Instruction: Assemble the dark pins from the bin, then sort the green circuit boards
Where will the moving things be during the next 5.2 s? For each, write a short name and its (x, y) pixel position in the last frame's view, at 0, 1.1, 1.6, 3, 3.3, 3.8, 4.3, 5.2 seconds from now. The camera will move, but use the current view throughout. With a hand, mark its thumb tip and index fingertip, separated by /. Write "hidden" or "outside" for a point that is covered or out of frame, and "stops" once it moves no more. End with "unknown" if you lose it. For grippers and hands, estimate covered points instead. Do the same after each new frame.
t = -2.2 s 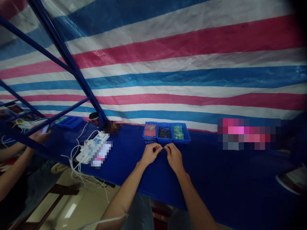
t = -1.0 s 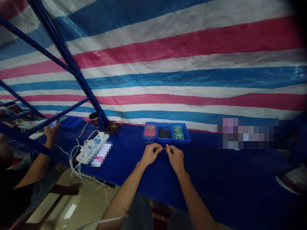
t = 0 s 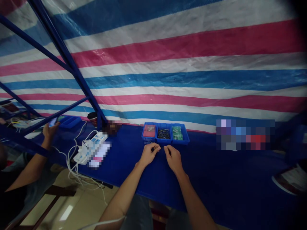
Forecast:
small dark pin: (163, 148) (170, 142) (167, 139) hidden hidden hidden hidden hidden
small dark pin: hidden hidden (151, 142) (159, 149) stops
left hand: (160, 148)/(161, 149) (148, 139)/(149, 141) (150, 144)/(151, 142) (159, 150)/(159, 149) stops
right hand: (165, 147)/(166, 153) (173, 141)/(170, 144) (169, 141)/(166, 140) (160, 149)/(159, 150) stops

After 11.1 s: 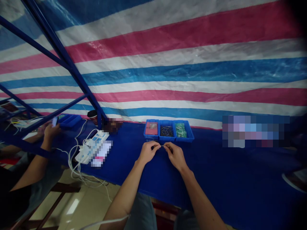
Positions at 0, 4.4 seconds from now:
right hand: (165, 146)/(164, 147) (136, 204)/(132, 198)

